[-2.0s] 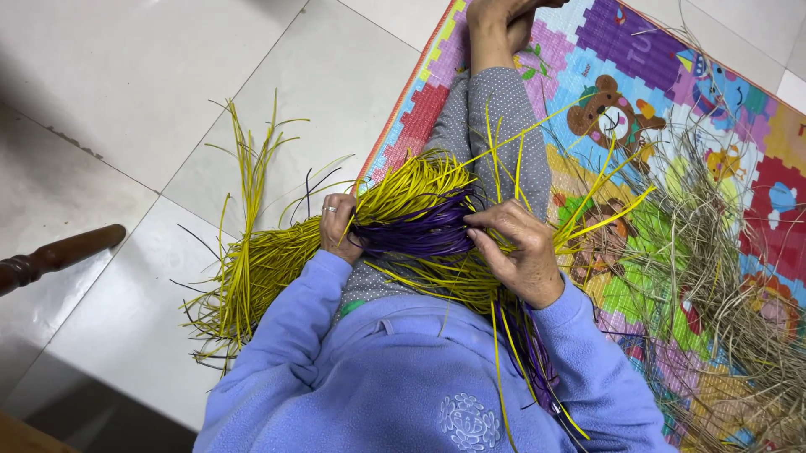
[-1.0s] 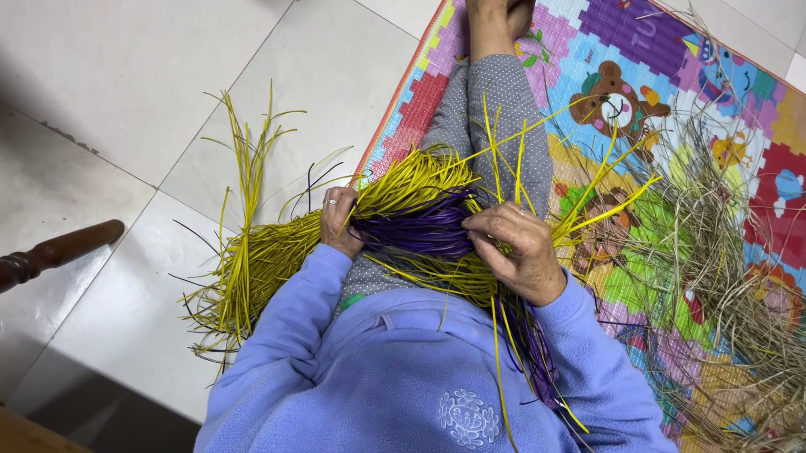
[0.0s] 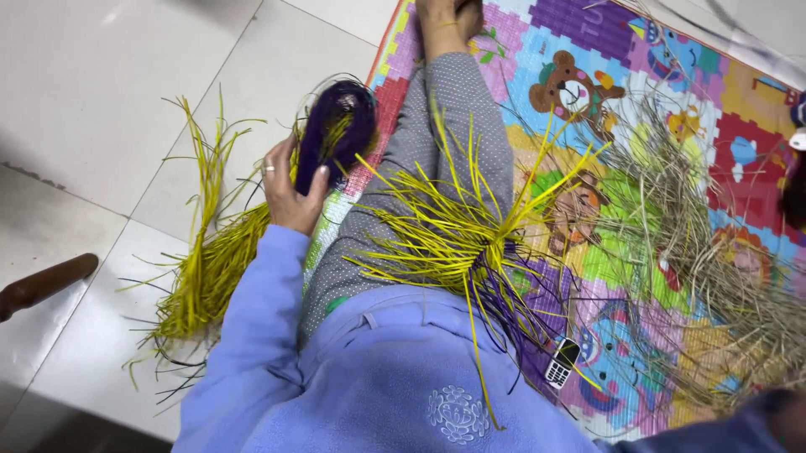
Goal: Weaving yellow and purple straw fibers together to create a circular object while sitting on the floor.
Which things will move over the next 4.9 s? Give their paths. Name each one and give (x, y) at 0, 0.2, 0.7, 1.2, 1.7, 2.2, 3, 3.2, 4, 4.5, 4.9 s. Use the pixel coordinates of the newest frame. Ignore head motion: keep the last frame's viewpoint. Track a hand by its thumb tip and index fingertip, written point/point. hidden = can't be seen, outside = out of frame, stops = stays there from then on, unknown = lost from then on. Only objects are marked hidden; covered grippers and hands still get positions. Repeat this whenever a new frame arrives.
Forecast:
single purple straw strand: (483, 264) (487, 283) (551, 277) (567, 258) (543, 309) (614, 318) (505, 283) (509, 282) (609, 303) (509, 250) (522, 250)
small knife: hidden hidden hidden hidden hidden hidden (575, 298) (572, 302) (781, 376) (521, 254) (565, 201)
left hand: (325, 173)/(297, 138) (415, 245)/(420, 214) (441, 248)/(443, 242) (391, 198)/(396, 185) (517, 307)/(522, 301) (435, 269)/(441, 263) (462, 282)/(467, 278) (462, 281)/(469, 280) (490, 278)/(496, 271) (500, 278)/(498, 275) (495, 278)/(483, 290)
right hand: (749, 333)/(737, 318) (576, 310)/(605, 311) (695, 329)/(715, 328) (801, 350)/outside (575, 319)/(569, 316) outside (561, 299)/(567, 297) (563, 308)/(571, 307) outside/(764, 345) (509, 248)/(518, 259) (554, 200)/(551, 216)

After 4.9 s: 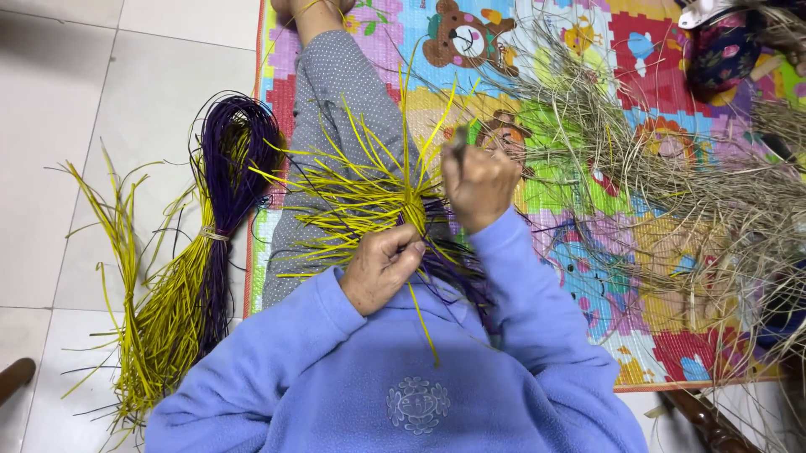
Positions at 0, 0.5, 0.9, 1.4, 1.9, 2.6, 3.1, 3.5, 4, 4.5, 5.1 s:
single purple straw strand: (435, 211) (478, 221) (533, 228) (425, 225) (435, 209) (510, 208) (467, 269) (376, 219) (470, 221) (81, 163) (435, 243)
small knife: (458, 147) (629, 128) (769, 154) (466, 232) (473, 158) hidden hidden (467, 236) (535, 136) (627, 169) (476, 198)
left hand: (417, 249)/(411, 264) (363, 292)/(352, 309) (345, 275)/(337, 286) (414, 230)/(419, 244) (421, 234)/(403, 257) (346, 287)/(326, 310) (386, 279)/(378, 288) (450, 288)/(440, 286) (403, 278)/(396, 297) (87, 315)/(116, 323) (434, 244)/(425, 240)
right hand: (444, 152)/(455, 166) (620, 122)/(617, 157) outside/(800, 118) (442, 229)/(416, 211) (451, 146)/(461, 170) (722, 81)/(706, 86) unknown

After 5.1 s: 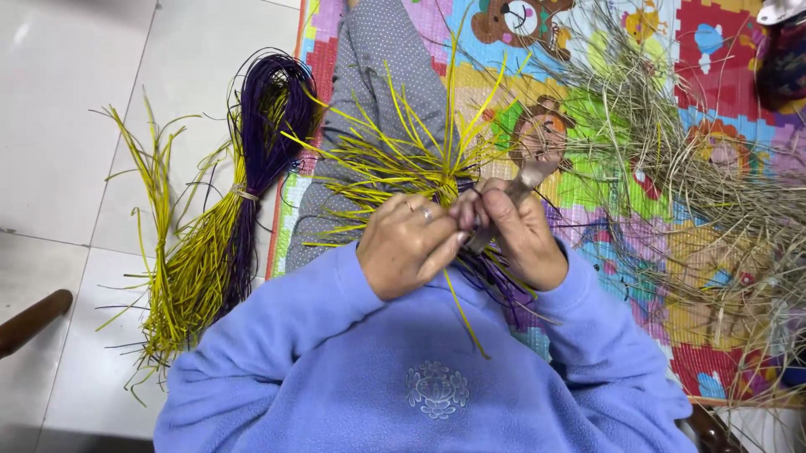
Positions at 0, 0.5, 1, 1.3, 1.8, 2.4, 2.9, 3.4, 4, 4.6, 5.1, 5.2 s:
single purple straw strand: (463, 235) (513, 204) (526, 220) (451, 222) (459, 202) (448, 187) (356, 226) (306, 217) (472, 177) (346, 239) (432, 208) (465, 248)
small knife: (514, 193) (603, 179) (528, 214) (502, 225) (517, 139) (603, 122) (681, 150) (510, 274) (588, 101) (613, 160) (528, 228) (528, 228)
left hand: (463, 237)/(453, 231) (444, 229)/(451, 235) (446, 233)/(451, 237) (449, 236)/(454, 235) (446, 230)/(443, 243) (336, 219)/(346, 241) (301, 237)/(306, 226) (442, 235)/(452, 246) (431, 224)/(433, 246) (301, 195)/(308, 222) (401, 223)/(417, 224) (442, 226)/(447, 227)
right hand: (491, 190)/(481, 224) (595, 180)/(609, 194) outside (454, 218)/(460, 219) (470, 146)/(480, 173) (575, 121)/(569, 157) (662, 142)/(636, 169) (464, 270)/(447, 222) (538, 96)/(526, 130) (598, 158)/(581, 187) (566, 177)/(571, 173) (573, 162)/(563, 145)

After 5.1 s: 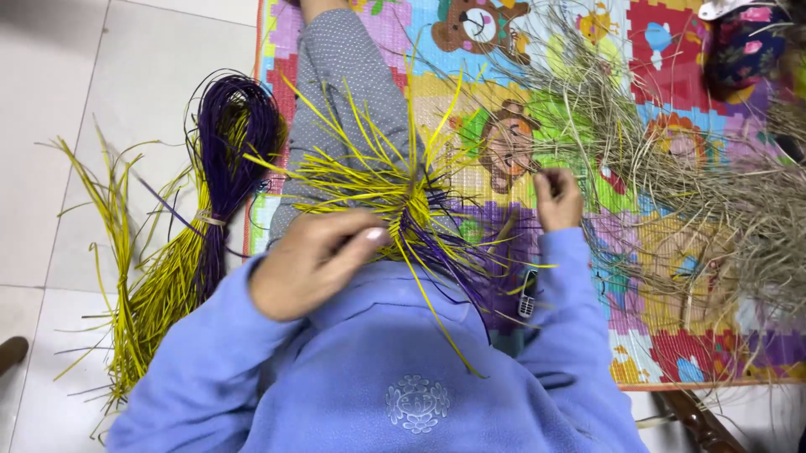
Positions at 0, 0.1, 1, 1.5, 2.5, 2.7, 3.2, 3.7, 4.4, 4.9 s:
single purple straw strand: (403, 220) (438, 259) (477, 210) (417, 216) (397, 207) (396, 207) (373, 206) (372, 200) (354, 221) (342, 222)
left hand: (372, 238)/(389, 238) (414, 238)/(420, 238) (376, 229)/(364, 233) (348, 201)/(359, 197) (358, 200)/(357, 217) (366, 224)/(357, 222) (335, 220)/(337, 224) (339, 220)/(338, 217) (302, 248)/(304, 247) (278, 249)/(279, 248)
right hand: (537, 178)/(541, 174) (539, 165)/(530, 149) (541, 184)/(546, 158) (441, 210)/(436, 209) (424, 208)/(425, 206) (425, 207)/(425, 205) (412, 202)/(414, 199) (404, 205)/(401, 181) (402, 208)/(405, 197) (410, 209)/(412, 201)

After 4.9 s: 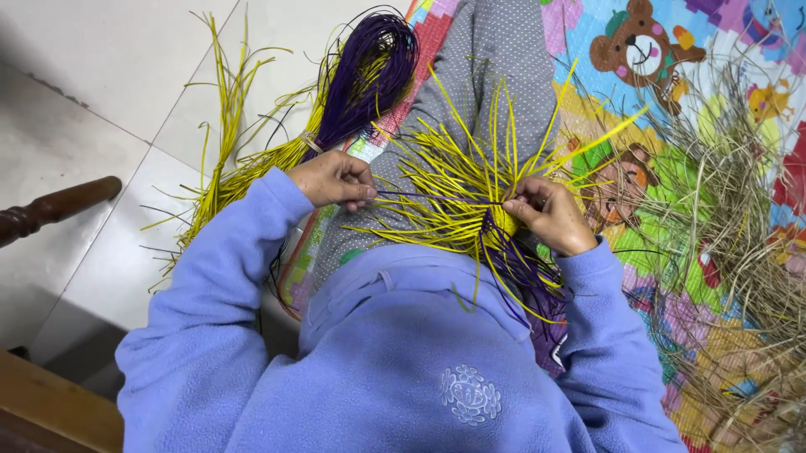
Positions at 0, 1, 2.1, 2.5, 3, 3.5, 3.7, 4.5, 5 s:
yellow and purple woven straw piece: (497, 216) (496, 227) (495, 226) (495, 223) (511, 216) (525, 206) (526, 207) (515, 215) (515, 206)
single purple straw strand: (438, 198) (434, 205) (494, 210) (415, 272) (417, 279) (426, 285) (425, 283) (416, 276) (411, 276)
left hand: (371, 197)/(372, 196) (359, 200)/(357, 201) (484, 211)/(463, 213) (493, 211)/(477, 219) (501, 209)/(489, 214) (510, 202)/(501, 205) (509, 201)/(497, 202) (501, 208)/(496, 203) (499, 202)/(501, 197)
right hand: (506, 213)/(512, 206) (507, 217)/(516, 215) (504, 213)/(510, 212) (508, 212)/(512, 211) (527, 236)/(540, 236) (518, 226)/(517, 226) (520, 237)/(514, 233) (534, 222)/(539, 206) (521, 219)/(528, 224)

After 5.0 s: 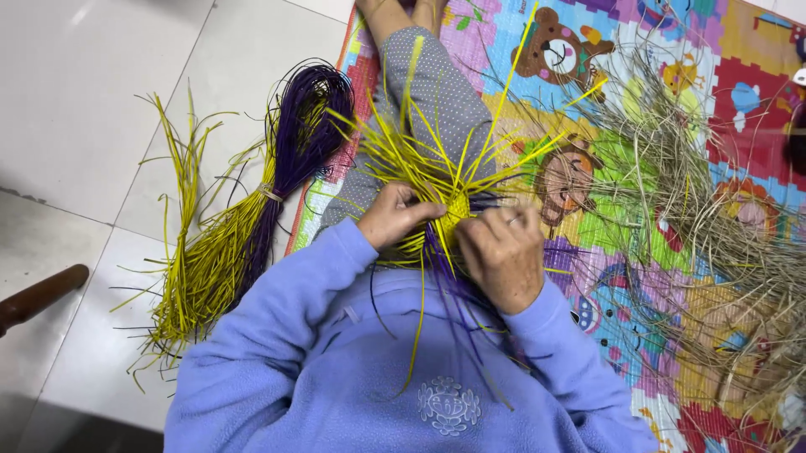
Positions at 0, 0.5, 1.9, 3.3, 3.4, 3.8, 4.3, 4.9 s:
yellow and purple woven straw piece: (452, 214) (453, 210) (447, 209) (464, 225) (464, 225) (458, 229) (450, 236) (440, 240)
left hand: (441, 213)/(443, 207) (440, 212)/(431, 211) (434, 203)/(423, 213) (456, 227)/(448, 242) (456, 227)/(448, 242) (452, 234)/(449, 236) (438, 219)/(441, 239) (419, 241)/(439, 236)
right hand: (457, 224)/(463, 227) (480, 239)/(477, 242) (507, 284)/(505, 279) (464, 242)/(474, 234) (465, 240)/(473, 231) (463, 239)/(466, 227) (459, 244)/(457, 236) (453, 244)/(445, 231)

